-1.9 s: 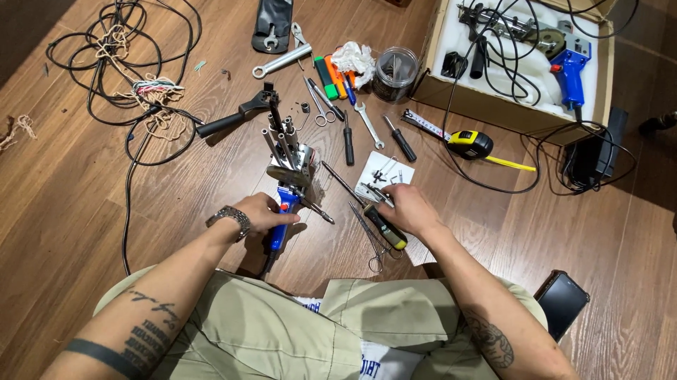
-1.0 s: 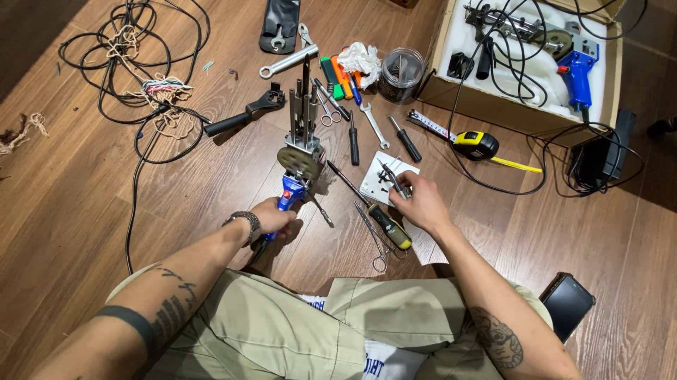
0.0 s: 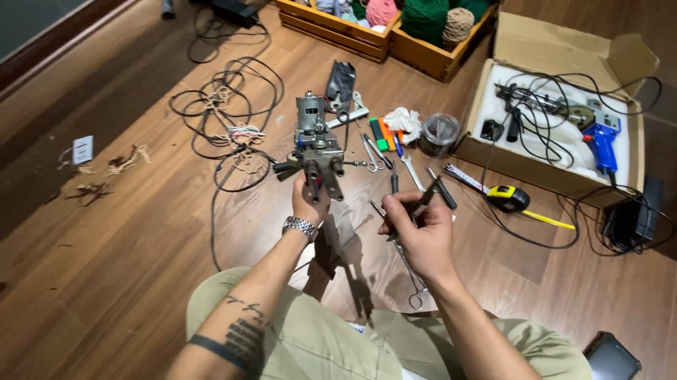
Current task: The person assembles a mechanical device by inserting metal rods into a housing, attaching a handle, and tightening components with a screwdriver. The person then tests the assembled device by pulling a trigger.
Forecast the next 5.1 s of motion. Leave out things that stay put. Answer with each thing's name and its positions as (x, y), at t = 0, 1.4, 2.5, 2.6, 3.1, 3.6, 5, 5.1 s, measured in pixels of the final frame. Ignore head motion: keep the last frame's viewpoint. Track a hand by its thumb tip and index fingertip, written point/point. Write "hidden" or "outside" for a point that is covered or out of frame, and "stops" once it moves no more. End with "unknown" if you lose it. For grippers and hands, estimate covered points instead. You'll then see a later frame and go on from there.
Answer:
blue-handled tufting gun: (316, 153) (298, 145) (281, 126) (275, 122) (300, 129) (300, 130) (303, 131) (306, 132)
metal block with needle: (423, 201) (341, 201) (360, 177) (365, 173) (418, 159) (443, 159) (467, 155) (469, 157)
left hand: (328, 179)/(330, 179) (311, 165)/(306, 168) (287, 155)/(279, 162) (282, 152)/(272, 159) (306, 161)/(291, 158) (306, 165)/(290, 156) (300, 166)/(279, 143) (300, 166)/(279, 143)
right hand: (388, 200)/(388, 203) (289, 202)/(303, 178) (376, 179)/(363, 169) (374, 180)/(359, 167) (441, 164)/(417, 169) (455, 156)/(447, 151) (471, 157)/(462, 146) (468, 163)/(458, 154)

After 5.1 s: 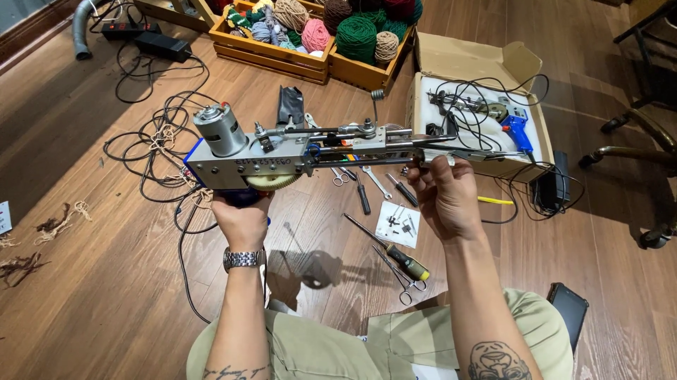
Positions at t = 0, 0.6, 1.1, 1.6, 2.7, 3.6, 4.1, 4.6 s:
blue-handled tufting gun: (280, 156) (288, 159) (304, 156) (318, 155) (355, 149) (357, 149) (360, 151) (355, 155)
left hand: (280, 191)/(254, 171) (282, 189)/(248, 168) (287, 193)/(256, 182) (291, 201)/(264, 188) (350, 194)/(335, 184) (352, 199)/(342, 190) (356, 196)/(346, 188) (351, 198)/(340, 187)
right hand: (437, 162)/(425, 156) (425, 167)/(422, 167) (440, 151)/(430, 149) (445, 162)/(429, 177) (410, 174)/(389, 182) (398, 177)/(373, 183) (394, 178)/(372, 183) (394, 173)/(377, 188)

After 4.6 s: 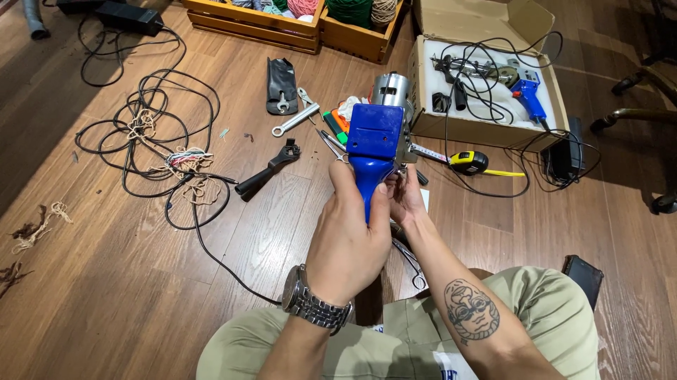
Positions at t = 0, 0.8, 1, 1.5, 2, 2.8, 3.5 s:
blue-handled tufting gun: (381, 137) (380, 139) (381, 139) (382, 139) (364, 132) (327, 126) (337, 170)
metal block with needle: hidden hidden hidden hidden (411, 146) (460, 69) (343, 106)
left hand: (379, 191)/(362, 176) (381, 194)/(363, 185) (382, 193)/(364, 194) (383, 193)/(365, 192) (359, 187)/(337, 169) (326, 188)/(307, 184) (348, 221)/(338, 225)
right hand: (409, 152)/(391, 169) (405, 154)/(388, 172) (399, 158)/(392, 173) (404, 155)/(393, 158) (425, 139)/(405, 154) (456, 56)/(449, 72) (323, 121)/(349, 103)

